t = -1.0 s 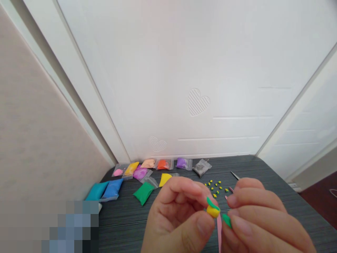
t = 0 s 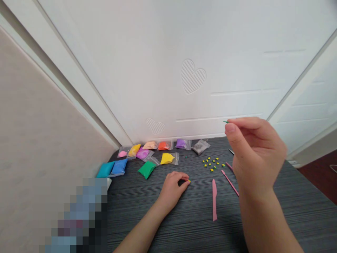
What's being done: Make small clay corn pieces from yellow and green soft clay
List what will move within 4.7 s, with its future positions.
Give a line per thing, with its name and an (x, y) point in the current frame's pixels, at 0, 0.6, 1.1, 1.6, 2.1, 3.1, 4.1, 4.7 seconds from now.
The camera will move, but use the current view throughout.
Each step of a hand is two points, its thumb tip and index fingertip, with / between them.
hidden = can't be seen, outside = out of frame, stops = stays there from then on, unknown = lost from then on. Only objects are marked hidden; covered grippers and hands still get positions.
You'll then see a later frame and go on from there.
small green clay leaf piece: (226, 122) (215, 123) (215, 123) (216, 123) (200, 144) (179, 176) (184, 163) (182, 163)
left hand: (189, 182)/(190, 180) (189, 181)/(190, 177) (187, 181)/(189, 175) (185, 184)/(188, 177) (173, 153)/(175, 144) (169, 182)/(171, 176) (171, 169)/(176, 162) (177, 173)/(179, 165)
right hand: (232, 127)/(230, 122) (220, 128)/(218, 123) unknown

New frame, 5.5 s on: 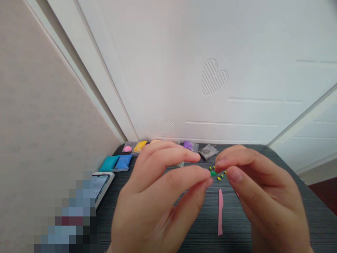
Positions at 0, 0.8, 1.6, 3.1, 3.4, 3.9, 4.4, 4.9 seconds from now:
small green clay leaf piece: (213, 174) (229, 172) (253, 180) hidden hidden hidden hidden hidden
left hand: (205, 184)/(209, 178) (197, 180)/(208, 175) (191, 175)/(201, 169) (163, 219)/(165, 212) (171, 252)/(171, 222) (170, 249)/(169, 218) (182, 200)/(183, 194) (184, 183)/(186, 182)
right hand: (227, 173)/(222, 169) (233, 177)/(234, 173) (251, 188)/(259, 169) (247, 238)/(240, 218) outside/(248, 228) (261, 247)/(247, 223) (229, 212)/(222, 196) (203, 194)/(199, 189)

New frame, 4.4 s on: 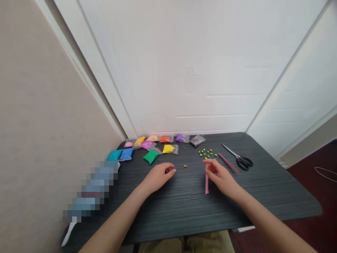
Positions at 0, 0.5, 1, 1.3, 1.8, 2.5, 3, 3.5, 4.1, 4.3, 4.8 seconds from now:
left hand: (175, 170)/(176, 169) (177, 162)/(179, 162) stops
right hand: (207, 171)/(203, 163) (192, 168)/(189, 165) (192, 170)/(192, 170) (191, 171)/(193, 171) (188, 172)/(191, 172) (191, 180)/(186, 174) (191, 180)/(186, 174) (192, 179)/(187, 173) (192, 176)/(188, 172) (191, 174)/(188, 171) (190, 172)/(189, 173)

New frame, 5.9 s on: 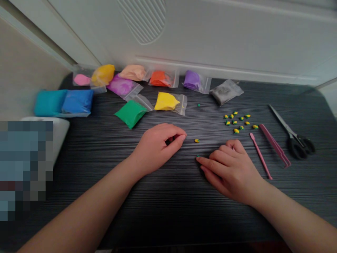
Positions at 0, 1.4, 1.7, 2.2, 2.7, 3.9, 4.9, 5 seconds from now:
small green clay leaf piece: (198, 157) (200, 152) hidden hidden hidden (209, 171) (209, 181) (208, 181)
left hand: (185, 138)/(187, 138) (184, 138)/(187, 139) (184, 138)/(187, 139) (184, 138)/(187, 139) (184, 138)/(187, 139) (201, 170)/(204, 163) (205, 183)/(208, 180) (204, 183)/(208, 181)
right hand: (208, 168)/(198, 159) (211, 165)/(202, 154) (209, 167)/(199, 155) (208, 169)/(198, 157) (208, 169)/(199, 156) (215, 175)/(210, 169) (214, 187)/(209, 182) (214, 187)/(208, 182)

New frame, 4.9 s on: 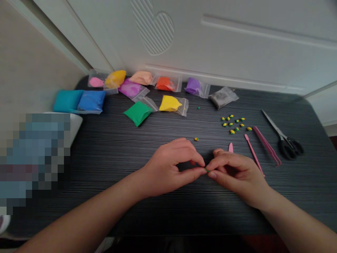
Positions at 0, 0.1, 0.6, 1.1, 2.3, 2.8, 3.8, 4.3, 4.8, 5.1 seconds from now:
small green clay leaf piece: (206, 170) (206, 170) (207, 168) (208, 168) (209, 167) (208, 166) (210, 167) (209, 163) (211, 160) (214, 157)
left hand: (203, 171)/(205, 169) (202, 171)/(205, 169) (202, 168)/(206, 167) (203, 170)/(208, 168) (203, 169)/(207, 169) (204, 170)/(207, 167) (195, 177)/(210, 181) (194, 159)/(201, 156) (196, 143)/(198, 138) (198, 141)/(199, 139)
right hand: (211, 176)/(206, 172) (211, 175)/(205, 171) (211, 174)/(206, 168) (211, 173)/(207, 168) (211, 174)/(206, 165) (213, 171)/(208, 168) (213, 166)/(209, 169) (214, 167)/(210, 165) (217, 163)/(212, 161) (219, 160)/(215, 158)

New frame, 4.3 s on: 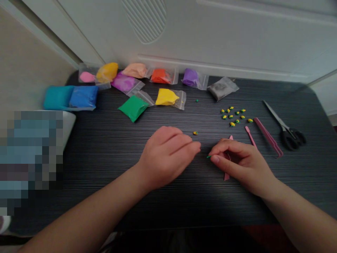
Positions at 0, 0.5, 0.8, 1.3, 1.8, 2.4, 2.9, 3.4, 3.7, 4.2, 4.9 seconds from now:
small green clay leaf piece: (209, 157) (211, 153) (213, 150) hidden hidden hidden hidden hidden hidden hidden hidden
left hand: (193, 153)/(200, 149) (195, 137)/(197, 131) (196, 135)/(197, 133) unknown
right hand: (213, 160)/(210, 159) (217, 156)/(212, 154) (219, 153)/(215, 151) unknown

